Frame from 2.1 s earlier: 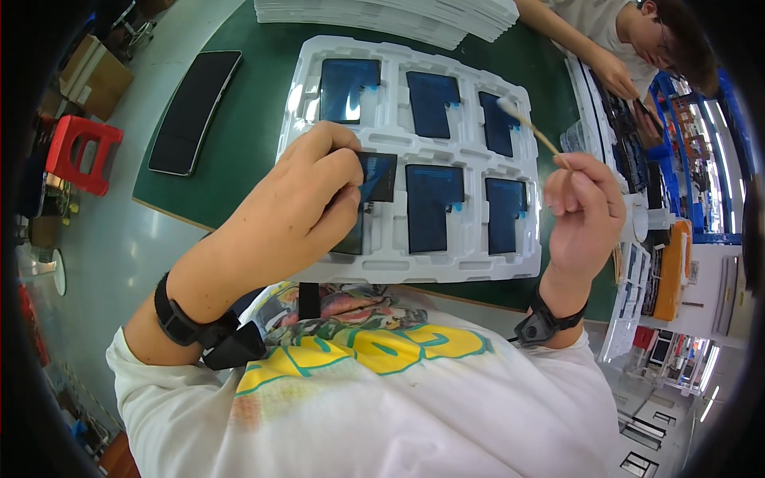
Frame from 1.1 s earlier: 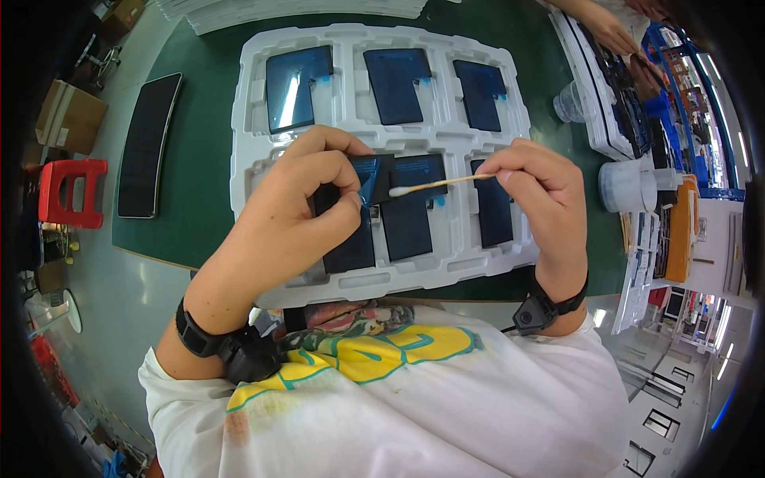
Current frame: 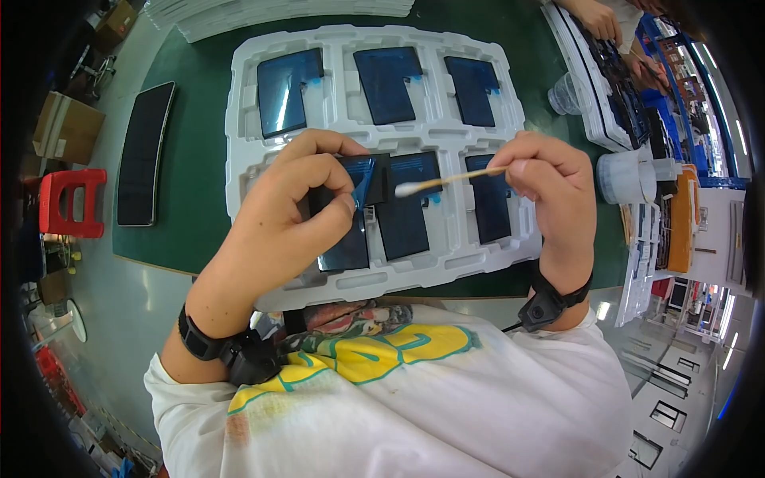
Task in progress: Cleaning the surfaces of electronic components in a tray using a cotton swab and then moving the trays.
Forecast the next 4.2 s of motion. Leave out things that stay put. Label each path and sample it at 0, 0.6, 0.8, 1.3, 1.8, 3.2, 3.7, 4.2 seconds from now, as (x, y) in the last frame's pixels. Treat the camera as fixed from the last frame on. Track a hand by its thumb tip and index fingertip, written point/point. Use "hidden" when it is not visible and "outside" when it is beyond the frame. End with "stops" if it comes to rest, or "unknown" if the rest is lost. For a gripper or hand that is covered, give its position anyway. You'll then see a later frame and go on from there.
cotton swab: (452, 179) (441, 191) (452, 165) (453, 153) (456, 127) (483, 103) (577, 70) (541, 70)
black component with blue film: (348, 210) (348, 211) (349, 208) (349, 207) (348, 207) (280, 193) stops
left hand: (343, 206)/(336, 206) (343, 206)/(336, 207) (342, 204)/(338, 206) (339, 203)/(336, 205) (339, 203)/(337, 202) (297, 231)/(296, 214) (418, 195)/(416, 178) (399, 201)/(404, 187)
right hand: (516, 170)/(499, 169) (505, 172)/(490, 170) (516, 165)/(499, 162) (521, 155)/(502, 149) (523, 148)/(503, 138) (550, 142)/(526, 129) (591, 126)/(573, 110) (567, 135)/(539, 118)

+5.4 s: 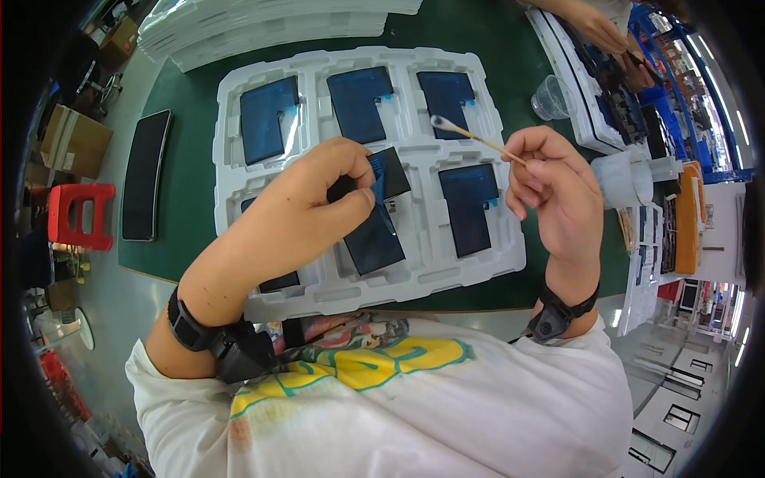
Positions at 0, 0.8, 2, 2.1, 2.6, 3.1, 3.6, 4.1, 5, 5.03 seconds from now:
cotton swab: (480, 140) (441, 181) (443, 197) (447, 194) (454, 182) (461, 187) (458, 167) (455, 163) (447, 215) (451, 210)
left hand: (362, 207)/(363, 192) (364, 219)/(361, 205) (364, 225)/(365, 210) (365, 224)/(366, 209) (366, 223)/(366, 211) (365, 223)/(364, 211) (361, 218)/(361, 209) stops
right hand: (537, 162)/(510, 153) (488, 188)/(479, 178) (491, 191)/(481, 184) (492, 192)/(482, 186) (495, 187)/(484, 180) (505, 186)/(494, 180) (507, 173)/(494, 164) (502, 172)/(490, 162) (496, 203)/(485, 196) (498, 200)/(488, 194)

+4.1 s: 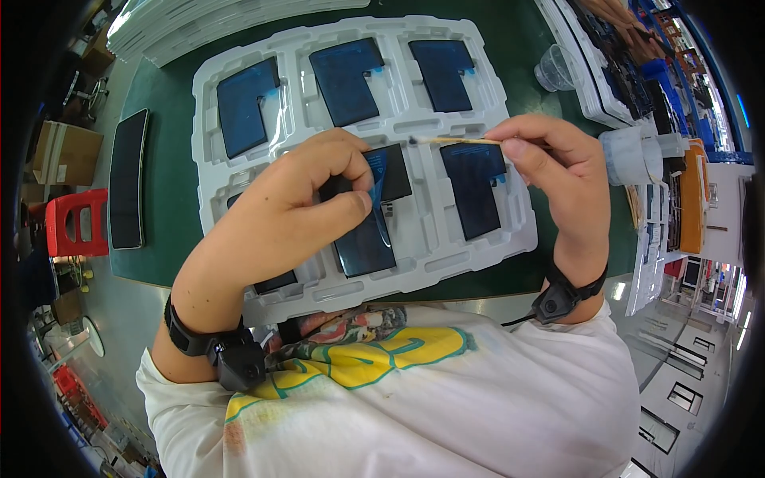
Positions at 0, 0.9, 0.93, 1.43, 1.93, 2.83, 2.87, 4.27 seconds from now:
cotton swab: (458, 140) (451, 198) (455, 192) (454, 156) (460, 175) (490, 106) (493, 100) hidden
black component with blue film: (365, 209) (364, 209) (364, 209) (365, 208) (366, 208) (384, 205) (384, 205) (318, 182)
black component with blue film: (473, 189) (473, 189) (473, 189) (473, 189) (473, 189) (473, 189) (473, 189) (447, 202)
left hand: (356, 207)/(356, 198) (351, 204)/(351, 195) (352, 203)/(351, 196) (352, 203)/(348, 198) (354, 204)/(351, 197) (348, 258)/(374, 211) (348, 257)/(375, 209) (436, 190)/(436, 180)
right hand: (510, 149)/(496, 138) (504, 183)/(492, 176) (506, 181)/(495, 173) (510, 160)/(497, 148) (509, 172)/(497, 166) (547, 128)/(532, 118) (550, 124)/(535, 114) unknown

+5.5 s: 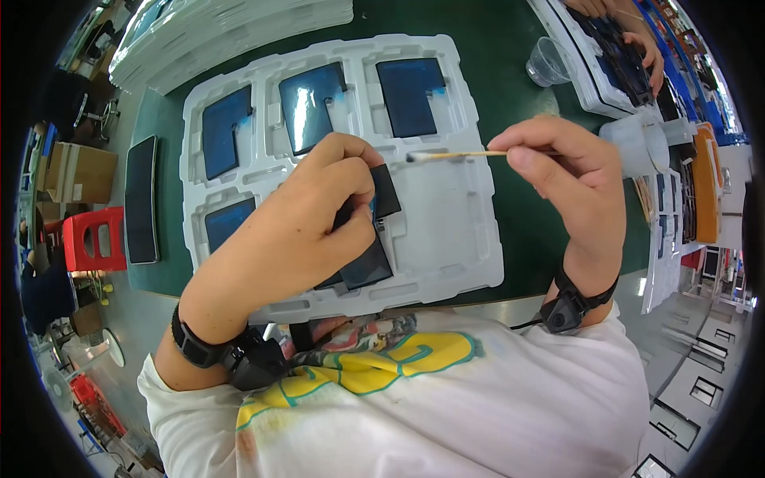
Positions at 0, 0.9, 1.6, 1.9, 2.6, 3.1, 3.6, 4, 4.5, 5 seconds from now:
cotton swab: (460, 154) (435, 174) (442, 183) (440, 185) (470, 175) (452, 151) (444, 161) (525, 108) (523, 83) (512, 72)
black component with blue film: (363, 227) (374, 240) (375, 244) (374, 245) (375, 242) (380, 233) (379, 231) (412, 213) (435, 210) (435, 210)
left hand: (351, 217)/(360, 204) (361, 231)/(362, 226) (362, 240)/(364, 233) (362, 242)/(364, 235) (359, 239)/(361, 231) (359, 229)/(358, 223) (359, 228)/(358, 222) (406, 237)/(414, 224) (439, 275)/(473, 228) (403, 248)/(427, 209)
right hand: (520, 158)/(504, 150) (487, 169)/(474, 164) (492, 169)/(481, 167) (491, 171)/(479, 168) (520, 161)/(505, 160) (507, 147)/(491, 141) (497, 159)/(483, 152) (568, 120)/(545, 113) (571, 106)/(545, 94) (560, 97)/(538, 88)

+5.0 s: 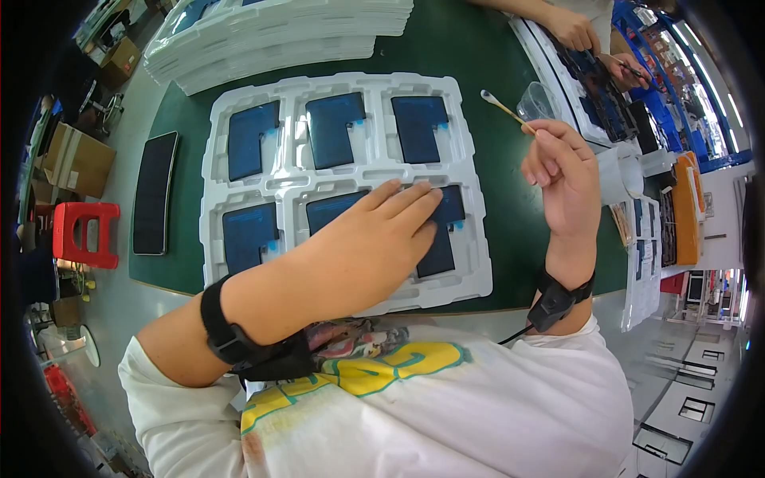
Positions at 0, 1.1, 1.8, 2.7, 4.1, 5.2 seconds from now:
cotton swab: (508, 112) (491, 128) (473, 150) (479, 133) (557, 119) hidden
black component with blue film: (247, 240) (247, 240) (247, 240) (247, 240) (265, 290) outside
black component with blue film: (331, 219) (331, 219) (331, 219) (331, 219) (353, 267) outside
black component with blue film: (435, 231) (435, 231) (435, 231) (435, 231) (438, 249) outside
white six-slot plastic tray: (337, 183) (337, 183) (340, 218) (349, 217) (342, 212) outside
left hand: (407, 259)/(430, 225) (257, 245)/(266, 222) (241, 308)/(228, 320) (252, 214)/(213, 169) (242, 331)/(246, 290) (149, 10)/(164, 10)
right hand: (546, 133)/(528, 126) (530, 138)/(518, 140) (509, 154)/(496, 160) (517, 144)/(503, 143) (570, 137)/(572, 142) outside

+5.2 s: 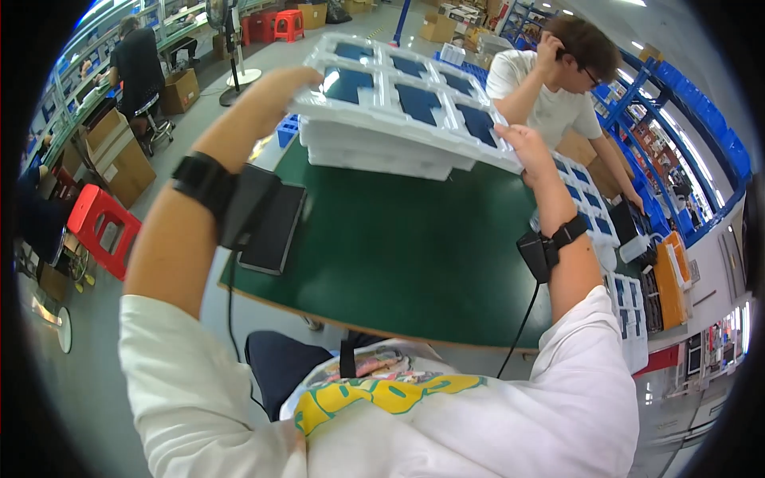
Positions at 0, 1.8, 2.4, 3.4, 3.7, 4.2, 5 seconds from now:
black component with blue film: (347, 85) (397, 309) (399, 327) (387, 329) (433, 223) stops
black component with blue film: (417, 103) (453, 344) (451, 361) (450, 359) (423, 359) stops
black component with blue film: (477, 123) (506, 377) (497, 393) (497, 388) (476, 388) stops
white six-slot plastic tray: (409, 82) (464, 314) (464, 332) (457, 331) (463, 298) stops
stack of white trays: (394, 125) (449, 323) (454, 337) (444, 333) (451, 316) stops
stack of white trays: (380, 158) (380, 158) (380, 158) (380, 158) (380, 158) (391, 138) (346, 134)
left hand: (317, 79)/(320, 85) (379, 255)/(353, 280) (383, 231)/(362, 233) (363, 222)/(376, 204) (331, 88)/(330, 81) (361, 97)/(353, 103) (304, 93)/(308, 112)
right hand: (499, 126)/(497, 137) (534, 365)/(527, 373) (533, 375)/(516, 391) (537, 393)/(506, 403) (587, 359)/(572, 359) (382, 163)/(402, 193) (377, 139)/(377, 180)

